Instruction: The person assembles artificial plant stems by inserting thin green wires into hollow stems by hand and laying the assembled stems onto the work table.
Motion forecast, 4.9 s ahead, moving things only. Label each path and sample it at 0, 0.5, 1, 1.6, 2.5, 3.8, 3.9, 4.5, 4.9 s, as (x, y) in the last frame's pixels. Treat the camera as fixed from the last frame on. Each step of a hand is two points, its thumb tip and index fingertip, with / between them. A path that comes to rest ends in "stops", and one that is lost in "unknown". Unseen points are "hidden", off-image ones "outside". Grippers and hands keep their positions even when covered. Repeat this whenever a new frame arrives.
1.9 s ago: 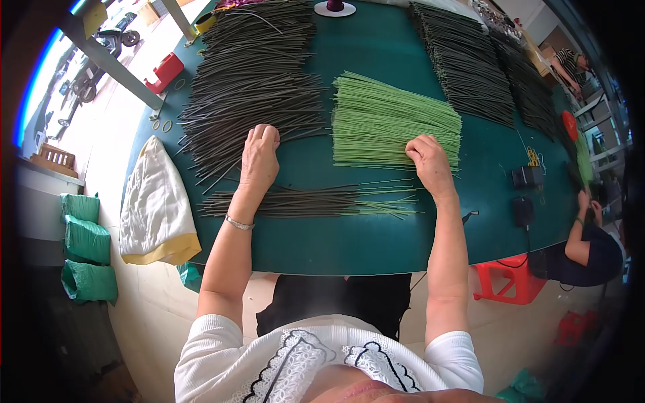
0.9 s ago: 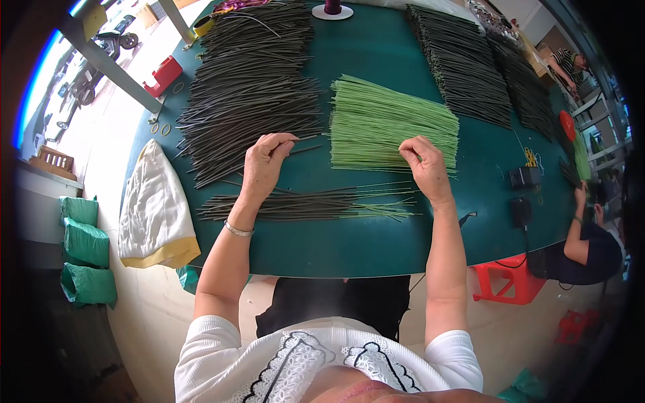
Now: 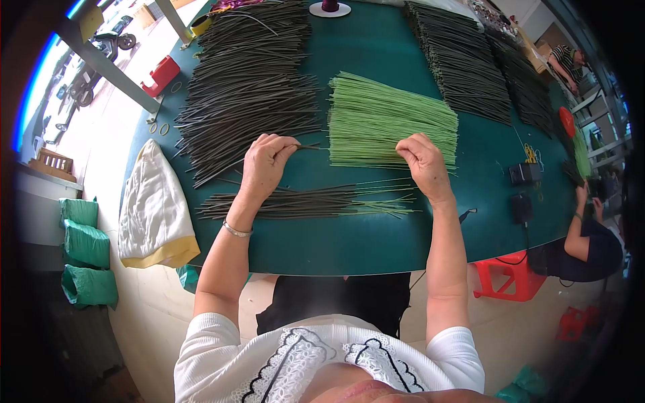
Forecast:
dark hollow stem: (256, 153) (249, 163) (262, 166) (291, 197) hidden hidden hidden hidden hidden
thin green wire: (388, 150) (374, 153) (376, 166) (378, 184) hidden hidden hidden hidden hidden
dark hollow stem: hidden hidden hidden (264, 158) (259, 159) (267, 192) hidden hidden hidden
thin green wire: hidden hidden hidden (396, 145) (392, 142) (371, 190) hidden hidden hidden
left hand: (293, 147)/(295, 144) (297, 154)/(298, 151) (310, 166)/(310, 163) (296, 150)/(293, 145) (292, 143)/(293, 141) (295, 148)/(290, 143) (281, 140)/(276, 134) stops
right hand: (397, 151)/(399, 149) (391, 156)/(392, 153) (388, 164)/(391, 164) (403, 146)/(407, 141) (400, 143)/(401, 142) (382, 166)/(385, 155) (401, 152)/(405, 144) (406, 146)/(409, 145) (402, 150)/(404, 149)

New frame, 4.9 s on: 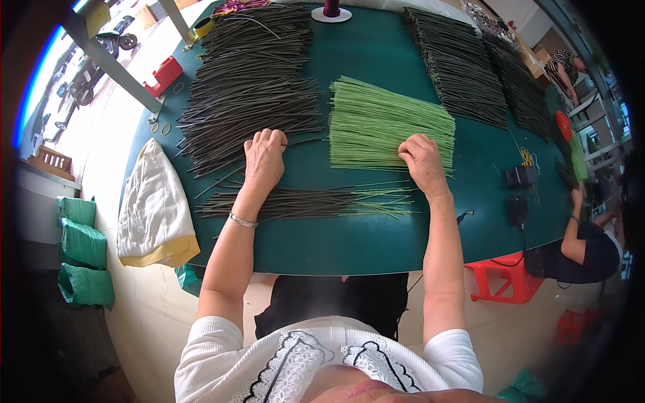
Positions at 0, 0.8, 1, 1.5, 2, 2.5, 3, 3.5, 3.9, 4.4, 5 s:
dark hollow stem: (255, 159) (258, 155) (258, 155) (269, 168) (292, 183) hidden hidden hidden hidden hidden hidden
thin green wire: (393, 152) (384, 145) (382, 147) (356, 165) (361, 187) hidden hidden hidden hidden hidden hidden
left hand: (280, 144)/(282, 139) (290, 142)/(293, 141) (292, 143)/(294, 142) (319, 164)/(318, 160) (322, 178)/(319, 173) (294, 146)/(289, 143) (293, 143)/(294, 141) (296, 146)/(296, 142) stops
right hand: (400, 152)/(402, 152) (397, 149)/(395, 145) (395, 150)/(393, 146) (370, 167)/(369, 160) (371, 181)/(373, 176) (402, 148)/(406, 149) (406, 144)/(407, 143) (401, 144)/(401, 143) stops

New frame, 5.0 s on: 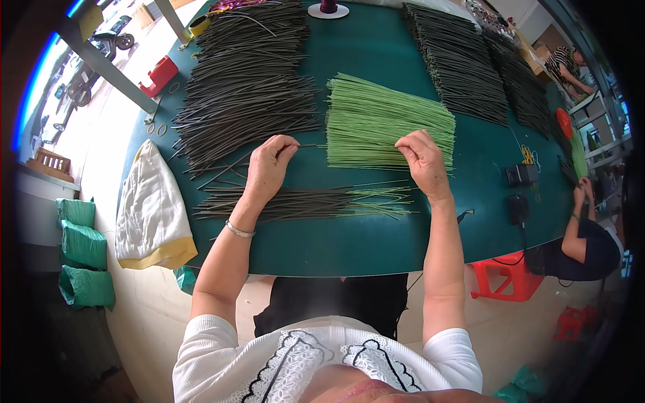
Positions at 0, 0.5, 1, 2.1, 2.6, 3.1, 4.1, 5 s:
dark hollow stem: (252, 155) (268, 181) hidden hidden hidden hidden hidden hidden
thin green wire: (383, 147) (341, 175) hidden hidden hidden hidden hidden hidden
dark hollow stem: hidden hidden hidden (256, 160) (256, 161) (267, 169) hidden hidden
thin green wire: hidden hidden hidden (391, 139) (386, 143) (351, 164) hidden hidden
dark hollow stem: hidden hidden hidden hidden hidden hidden (246, 139) (259, 163)
left hand: (295, 148)/(295, 145) (328, 177)/(327, 174) (282, 147)/(270, 142) (291, 145)/(293, 141) (293, 146)/(294, 144) (321, 169)/(321, 163) (265, 136)/(261, 130) (290, 146)/(293, 142)
right hand: (398, 146)/(399, 144) (351, 180)/(347, 171) (381, 162)/(386, 152) (406, 140)/(405, 139) (395, 146)/(397, 144) (361, 169)/(356, 159) (391, 153)/(394, 145) (395, 147)/(394, 144)

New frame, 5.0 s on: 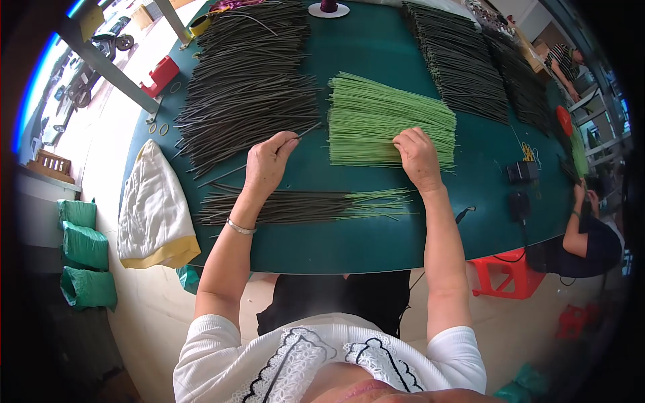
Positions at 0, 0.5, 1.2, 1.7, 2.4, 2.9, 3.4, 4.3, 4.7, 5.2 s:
dark hollow stem: (261, 161) (259, 168) (258, 170) (257, 167) (290, 182) stops
thin green wire: (391, 142) (389, 140) (382, 142) (368, 153) (373, 183) stops
left hand: (293, 144)/(295, 140) (297, 147)/(299, 146) (298, 148)/(300, 148) (309, 160)/(307, 155) (277, 141)/(275, 130) (275, 141)/(274, 137) (280, 140)/(282, 133) (292, 144)/(292, 141) stops
right hand: (396, 144)/(396, 142) (396, 140)/(397, 138) (390, 144)/(393, 143) (380, 154)/(381, 149) (399, 144)/(402, 140) (398, 142)/(399, 139) (401, 136)/(402, 135) (397, 141)/(399, 139) stops

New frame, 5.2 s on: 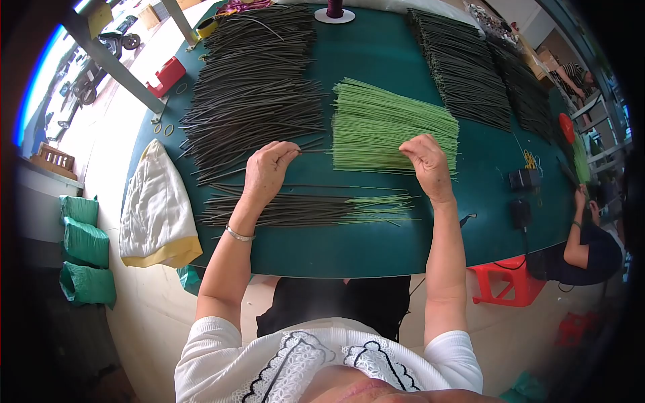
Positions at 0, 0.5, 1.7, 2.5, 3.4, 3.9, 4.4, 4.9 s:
dark hollow stem: (260, 162) (258, 165) (287, 187) (288, 186) (288, 186) (288, 186) hidden hidden
thin green wire: (393, 150) (396, 149) (370, 186) (374, 187) (374, 187) (374, 187) hidden hidden
dark hollow stem: hidden hidden (264, 160) (262, 159) (263, 169) (260, 167) (274, 178) (286, 184)
thin green wire: hidden hidden hidden (391, 158) (388, 154) (382, 155) (356, 175) (357, 188)
left hand: (295, 152)/(295, 149) (297, 157)/(298, 155) (319, 189)/(321, 184) (287, 148)/(286, 145) (300, 154)/(298, 153) (298, 155)/(297, 154) (324, 177)/(323, 174) (331, 195)/(331, 190)
right hand: (404, 151)/(403, 147) (402, 153)/(402, 149) (371, 182)/(374, 181) (397, 157)/(400, 157) (396, 152)/(401, 152) (395, 154)/(399, 155) (362, 177)/(363, 172) (352, 196)/(352, 191)

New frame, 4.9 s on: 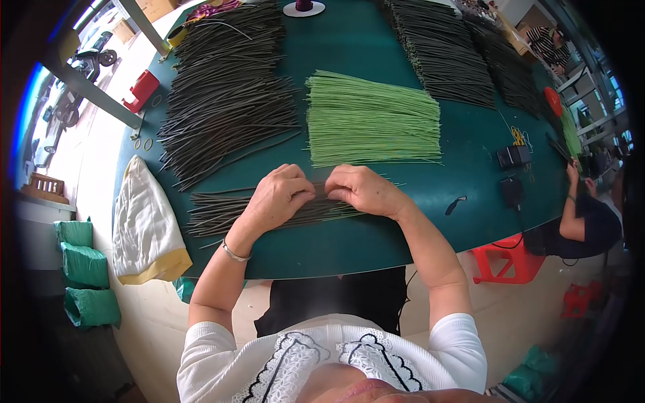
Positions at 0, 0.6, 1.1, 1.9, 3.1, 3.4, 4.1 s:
thin green wire: (338, 182) (353, 166) hidden hidden hidden hidden hidden
dark hollow stem: (242, 157) (243, 170) (231, 168) (231, 168) (234, 169) (234, 169) (242, 182)
thin green wire: hidden (374, 142) (365, 141) (353, 142) (359, 145) (359, 145) (357, 160)
left hand: (311, 193)/(310, 187) (270, 152)/(267, 148) (271, 148)/(274, 142) (272, 150)/(273, 145) (274, 153)/(276, 149) (275, 153)/(277, 149) (291, 169)/(290, 165)
right hand: (332, 192)/(332, 187) (379, 142)/(380, 141) (370, 141)/(373, 140) (367, 148)/(370, 144) (368, 147)/(371, 144) (367, 147)/(370, 144) (374, 152)/(376, 151)

